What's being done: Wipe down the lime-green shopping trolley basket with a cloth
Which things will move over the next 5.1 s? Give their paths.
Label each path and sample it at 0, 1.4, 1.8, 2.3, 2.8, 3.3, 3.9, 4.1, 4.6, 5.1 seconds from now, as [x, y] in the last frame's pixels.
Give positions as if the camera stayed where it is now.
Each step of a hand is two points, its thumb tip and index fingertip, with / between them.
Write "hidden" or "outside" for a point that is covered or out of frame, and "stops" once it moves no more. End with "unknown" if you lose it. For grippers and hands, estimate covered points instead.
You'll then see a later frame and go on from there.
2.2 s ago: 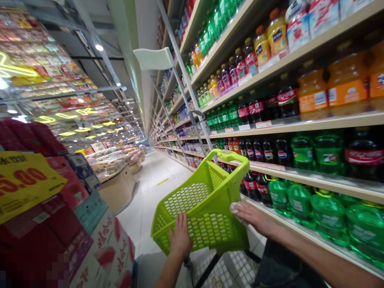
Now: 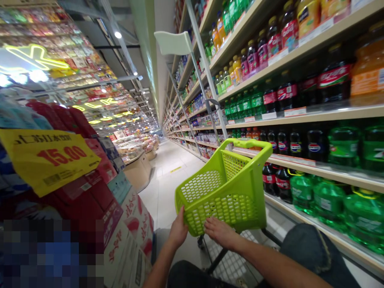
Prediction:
lime-green shopping trolley: [225, 194] [220, 190] [221, 190] [222, 192] [221, 191] [221, 193] [221, 195] [222, 193] [224, 184] [223, 187]
whitish cloth: [208, 223] [237, 185] [240, 168] [245, 163] [226, 181] [231, 177] [235, 173] [241, 166] [214, 190] [223, 192]
left hand: [181, 226]/[182, 204] [209, 214]/[209, 194] [212, 216]/[210, 194] [214, 217]/[213, 194] [203, 218]/[200, 197] [195, 222]/[194, 201] [190, 221]/[188, 203] [188, 225]/[187, 205] [210, 223]/[205, 203] [217, 219]/[212, 221]
right hand: [206, 230]/[202, 228] [246, 188]/[235, 183] [245, 178]/[238, 178] [246, 165]/[239, 163] [230, 181]/[225, 182] [236, 176]/[230, 176] [242, 177]/[234, 176] [251, 168]/[242, 166] [215, 195]/[212, 195] [232, 195]/[222, 190]

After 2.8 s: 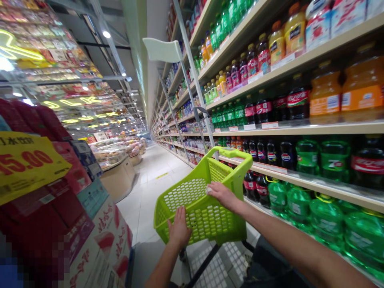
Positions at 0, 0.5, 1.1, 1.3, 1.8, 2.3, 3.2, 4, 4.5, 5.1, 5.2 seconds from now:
lime-green shopping trolley: [204, 202] [204, 203] [204, 205] [205, 203] [208, 194] [207, 197] [198, 197] [194, 198] [193, 197] [195, 197] [196, 196]
whitish cloth: [209, 190] [214, 186] [218, 183] [224, 175] [198, 200] [206, 202] [207, 221] [223, 205] [197, 225] [223, 231] [225, 216]
left hand: [185, 231]/[183, 208] [176, 236]/[176, 212] [171, 236]/[170, 215] [168, 240]/[168, 217] [191, 236]/[188, 214] [199, 231]/[194, 234] [199, 243]/[196, 219] [196, 241]/[196, 220] [188, 247]/[187, 220] [202, 242]/[205, 217] [201, 242]/[203, 217]
right hand: [213, 191]/[208, 192] [218, 186]/[213, 186] [224, 187]/[217, 185] [232, 178]/[225, 175] [198, 205]/[195, 205] [214, 205]/[205, 200] [213, 226]/[206, 218] [224, 210]/[220, 204] [207, 235]/[199, 229] [230, 231]/[223, 227] [232, 223]/[226, 216]

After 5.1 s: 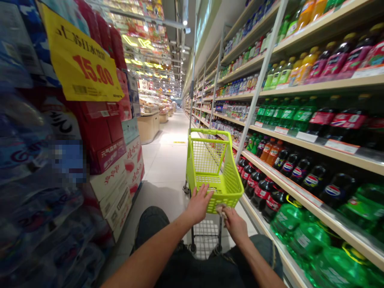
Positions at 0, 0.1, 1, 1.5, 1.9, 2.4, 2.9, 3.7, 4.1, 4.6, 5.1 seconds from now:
whitish cloth: [221, 211] [230, 202] [229, 209] [216, 204] [207, 189] [216, 188] [228, 187] [205, 195] [219, 207] [220, 201] [221, 201]
left hand: [202, 208]/[213, 192] [202, 208]/[211, 191] [208, 211]/[217, 195] [217, 202]/[217, 193] [197, 206]/[204, 188] [195, 204]/[202, 188] [194, 204]/[203, 188] [201, 188]/[207, 186] [218, 201]/[224, 198] [220, 197]/[225, 196] [221, 199]/[222, 199]
right hand: [229, 215]/[223, 208] [234, 211]/[230, 203] [233, 218]/[229, 209] [220, 209]/[217, 193] [221, 197]/[211, 187] [223, 196]/[215, 185] [230, 196]/[223, 184] [229, 194]/[227, 186] [233, 200]/[228, 191] [233, 200]/[228, 192] [242, 195]/[238, 188]

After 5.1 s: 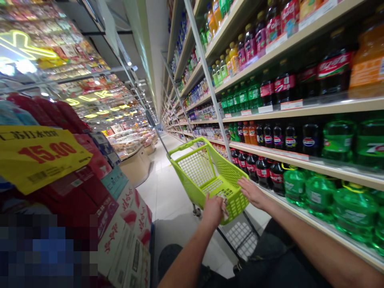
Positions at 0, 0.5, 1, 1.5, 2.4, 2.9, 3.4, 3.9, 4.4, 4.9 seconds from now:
lime-green shopping trolley: [209, 180] [204, 187] [196, 192] [195, 199] [208, 196] [209, 191] [210, 186] [199, 180] [198, 186] [193, 186]
whitish cloth: [224, 206] [192, 197] [180, 195] [157, 194] [184, 195] [190, 188] [194, 183] [199, 184] [180, 189] [182, 191]
left hand: [224, 205]/[225, 204] [192, 193]/[195, 190] [181, 194]/[185, 188] [159, 195]/[165, 186] [181, 198]/[183, 191] [188, 187]/[188, 186] [192, 185]/[193, 181] [195, 185]/[198, 179] [181, 189]/[184, 182] [163, 196]/[161, 181]
right hand: [241, 190]/[236, 184] [231, 198]/[230, 201] [236, 195]/[230, 190] [235, 192]/[229, 184] [237, 196]/[232, 182] unknown

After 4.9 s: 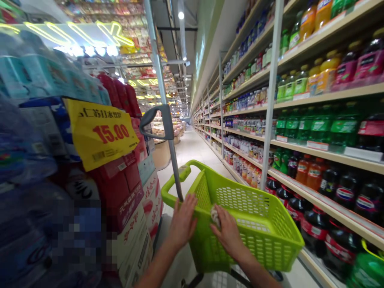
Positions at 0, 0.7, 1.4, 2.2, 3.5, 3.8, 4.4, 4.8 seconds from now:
lime-green shopping trolley: [234, 222] [222, 212] [233, 217] [240, 218] [238, 215] [238, 215] [235, 214] [233, 210]
whitish cloth: [215, 216] [171, 164] [197, 213] [222, 212] [259, 267] [264, 256] [314, 235] [293, 239]
left hand: [194, 214]/[196, 196] [186, 208]/[185, 197] [186, 204]/[189, 193] [194, 210]/[194, 194] [264, 260]/[264, 261] [266, 252]/[262, 245] [257, 237]/[258, 221] [238, 230]/[240, 211]
right hand: [214, 221]/[214, 204] [176, 173]/[170, 173] [203, 226]/[193, 223] [230, 231]/[219, 221] [258, 272]/[256, 247] [266, 258]/[262, 240] [314, 254]/[303, 236] [294, 257]/[282, 240]

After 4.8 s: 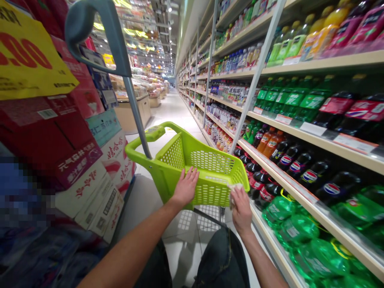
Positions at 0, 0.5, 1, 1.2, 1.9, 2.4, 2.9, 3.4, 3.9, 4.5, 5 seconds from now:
lime-green shopping trolley: [192, 172] [197, 171] [198, 174] [198, 171] [197, 170] [197, 168] [197, 168] [196, 168] [199, 169] stops
whitish cloth: [235, 193] [204, 168] [195, 187] [195, 182] [217, 198] [234, 189] [251, 176] [230, 175] [207, 185] [179, 171] [160, 165]
left hand: [193, 188]/[199, 173] [178, 179]/[186, 165] [177, 179]/[184, 165] [163, 178]/[170, 163] [168, 181]/[173, 166] [172, 179]/[177, 164] [174, 178]/[179, 163] [175, 179]/[180, 164] [176, 182]/[181, 166] [147, 173]/[149, 155] [149, 173]/[150, 155]
right hand: [232, 205]/[227, 194] [204, 190]/[197, 186] [196, 194]/[189, 194] [200, 193]/[191, 191] [221, 200]/[213, 197] [237, 197]/[229, 191] [255, 188]/[248, 179] [234, 190]/[226, 182] [212, 190]/[203, 186] [184, 184]/[175, 180] [166, 171]/[156, 166]

